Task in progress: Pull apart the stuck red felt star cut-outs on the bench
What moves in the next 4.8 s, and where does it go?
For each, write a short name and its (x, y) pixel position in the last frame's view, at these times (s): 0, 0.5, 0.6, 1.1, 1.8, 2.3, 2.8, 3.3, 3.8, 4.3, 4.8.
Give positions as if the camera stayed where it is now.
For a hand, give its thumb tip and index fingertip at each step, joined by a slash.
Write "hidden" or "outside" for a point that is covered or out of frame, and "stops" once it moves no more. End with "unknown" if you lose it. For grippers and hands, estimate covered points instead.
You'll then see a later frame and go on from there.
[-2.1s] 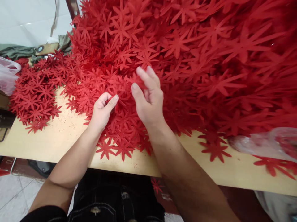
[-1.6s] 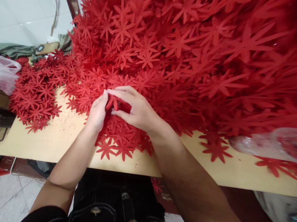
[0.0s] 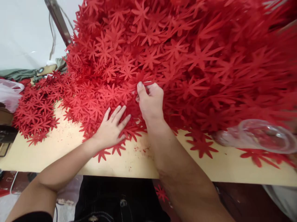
stack of red felt star cut-outs: (135, 90) (132, 87) (130, 86) (119, 97) (111, 97) (113, 99) (119, 97) (117, 98) (118, 98) (119, 101) (120, 97)
small heap of loose red felt stars: (116, 120) (107, 94) (106, 95) (108, 106) stops
left hand: (126, 134)/(130, 114) (110, 99)/(108, 87) (113, 98)/(108, 86) (109, 96)/(110, 83) (108, 93)/(103, 96) (115, 97)/(113, 102) (119, 99)/(116, 101) (120, 99)/(111, 103) (121, 99)/(115, 101) (122, 99)/(115, 103) (122, 99)/(119, 102)
right hand: (138, 81)/(137, 89) (132, 84)/(135, 87) (129, 85)/(132, 92) (118, 94)/(122, 95) (119, 93)/(119, 98) (113, 100)/(116, 101) (128, 89)/(124, 91) (122, 91)/(120, 87) (120, 93)/(121, 96) (140, 82)/(138, 80) (121, 92)/(119, 93)

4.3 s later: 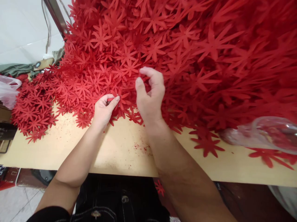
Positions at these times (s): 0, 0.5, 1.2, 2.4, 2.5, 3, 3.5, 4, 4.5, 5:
left hand: (122, 95)/(115, 100) (122, 95)/(118, 98) (116, 92)/(114, 102) (118, 95)/(112, 102) (116, 93)/(112, 103) (118, 95)/(114, 99) (119, 93)/(114, 102) (124, 96)/(119, 101) (121, 94)/(114, 104) (124, 97)/(118, 100)
right hand: (141, 76)/(139, 74) (120, 87)/(118, 88) (113, 98)/(115, 94) (117, 95)/(116, 92) (112, 101)/(114, 96) (128, 84)/(129, 88) (120, 90)/(120, 87) (128, 85)/(128, 88) (114, 96)/(116, 94) (120, 91)/(123, 93)

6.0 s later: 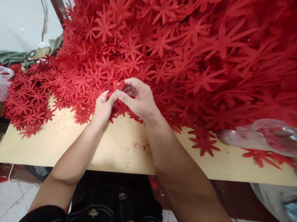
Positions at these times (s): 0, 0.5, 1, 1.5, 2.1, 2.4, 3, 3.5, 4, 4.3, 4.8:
stack of red felt star cut-outs: (116, 89) (125, 88) (122, 89) (124, 93) (121, 90) (120, 90) (117, 90) (115, 90) (116, 90) (122, 88) (122, 87)
left hand: (122, 88)/(116, 98) (125, 91)/(121, 92) (123, 92)/(116, 97) (126, 97)/(123, 93) (118, 94)/(119, 87) (123, 92)/(121, 91) (118, 92)/(114, 89) (122, 91)/(115, 97) (116, 89)/(115, 93) (117, 92)/(116, 89) (120, 93)/(120, 87)
right hand: (115, 93)/(118, 89) (129, 81)/(131, 82) (123, 85)/(127, 86) (140, 77)/(147, 75) (125, 85)/(128, 85) (120, 87)/(121, 89) (153, 74)/(157, 74) (116, 91)/(117, 91) (141, 75)/(143, 80) (126, 91)/(129, 85) (122, 92)/(127, 85)

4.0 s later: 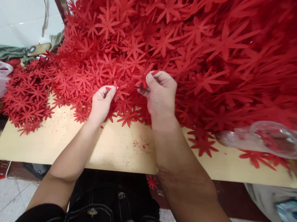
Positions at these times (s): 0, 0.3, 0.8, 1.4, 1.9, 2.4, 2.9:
stack of red felt star cut-outs: (117, 88) (124, 86) (124, 86) (120, 89) (114, 86) (112, 85) (116, 88)
left hand: (117, 87)/(116, 92) (118, 90)/(117, 88) (122, 92)/(122, 85) (121, 89)/(119, 92) (104, 82)/(102, 88) (110, 84)/(106, 85) (116, 87)/(114, 95)
right hand: (143, 74)/(145, 79) (127, 90)/(130, 83) (123, 90)/(128, 83) (120, 85)/(127, 88) (120, 90)/(126, 89) (130, 80)/(136, 82) (133, 77)/(135, 83)

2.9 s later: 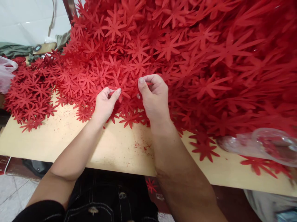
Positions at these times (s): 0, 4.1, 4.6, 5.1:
left hand: (121, 87)/(118, 95) (130, 92)/(147, 76) (119, 91)/(144, 64) (112, 92)/(141, 75)
right hand: (138, 78)/(140, 84) (178, 83)/(150, 64) unknown

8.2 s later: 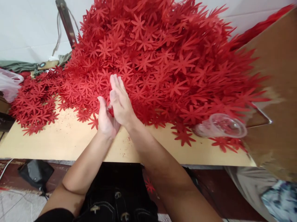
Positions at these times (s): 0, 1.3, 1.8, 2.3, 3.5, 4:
stack of red felt star cut-outs: hidden hidden hidden hidden (123, 97) (117, 101)
left hand: (99, 95)/(121, 84) (97, 95)/(108, 85) (108, 92)/(118, 89) (102, 92)/(114, 92) (110, 100)/(104, 96) (117, 102)/(115, 98)
right hand: (109, 96)/(106, 78) (99, 116)/(99, 91) unknown

